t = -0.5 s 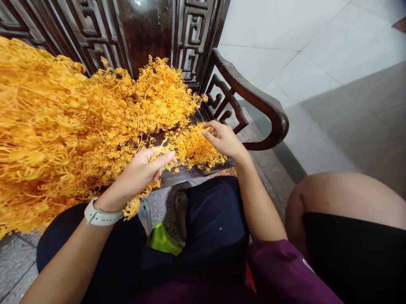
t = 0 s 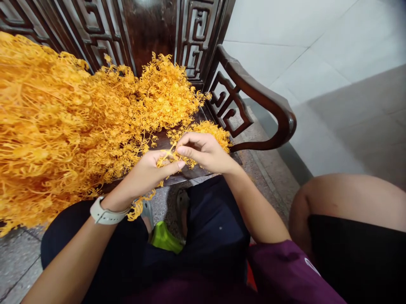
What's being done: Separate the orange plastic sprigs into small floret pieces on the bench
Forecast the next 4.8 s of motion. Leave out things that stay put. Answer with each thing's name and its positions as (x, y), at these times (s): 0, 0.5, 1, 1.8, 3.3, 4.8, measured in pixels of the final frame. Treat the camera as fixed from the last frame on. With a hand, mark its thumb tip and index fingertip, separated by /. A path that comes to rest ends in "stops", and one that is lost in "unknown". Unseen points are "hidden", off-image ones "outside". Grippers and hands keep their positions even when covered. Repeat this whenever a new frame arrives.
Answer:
orange plastic sprig: (155, 173) (148, 186) (144, 185) (149, 177) (141, 205) (123, 201)
left hand: (187, 163)/(180, 168) (183, 184)/(185, 193) (182, 167)/(185, 171) (172, 149)/(179, 148) (160, 174)/(152, 183) (139, 157)/(130, 161)
right hand: (177, 153)/(179, 154) (184, 159)/(188, 172) (191, 125)/(194, 135) (183, 150)/(181, 147) (178, 167)/(180, 167) (180, 161)/(176, 161)

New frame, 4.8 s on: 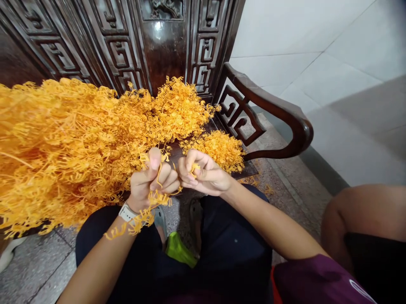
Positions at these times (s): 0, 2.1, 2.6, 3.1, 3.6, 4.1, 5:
orange plastic sprig: (149, 203) hidden hidden hidden (184, 167) (183, 167) (175, 176)
small orange plastic stem piece: (194, 168) (302, 124) (265, 130) hidden hidden hidden hidden
right hand: (196, 170)/(191, 170) (320, 102)/(300, 110) (268, 120)/(265, 119) (267, 123)/(266, 120) (192, 165)/(187, 157) (190, 167)/(190, 161) (188, 173)/(193, 168)

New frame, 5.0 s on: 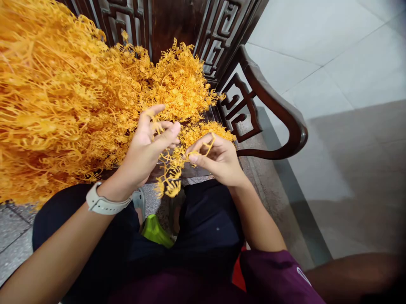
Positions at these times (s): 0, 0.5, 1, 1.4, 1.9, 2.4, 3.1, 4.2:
orange plastic sprig: (173, 160) (182, 179) (181, 174) (174, 162) (172, 152) (176, 155) (173, 150) (175, 159)
left hand: (181, 128)/(169, 108) (202, 162)/(200, 166) (182, 157)/(192, 161) (173, 151)/(180, 145) (174, 144)/(170, 143) (180, 145)/(177, 144) (180, 134)/(178, 135) (172, 118)/(174, 137)
right hand: (189, 159)/(194, 154) (206, 135)/(212, 138) (205, 139)/(206, 142) (257, 112)/(257, 118) (238, 127)/(240, 123) (231, 126)/(232, 124) (191, 157)/(183, 149) (195, 149)/(192, 151)

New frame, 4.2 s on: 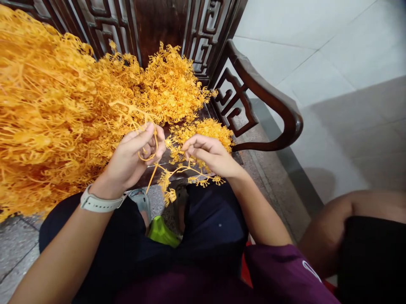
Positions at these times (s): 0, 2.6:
left hand: (158, 122)/(162, 140) (156, 252)/(160, 234)
right hand: (186, 149)/(184, 151) (146, 125)/(147, 122)

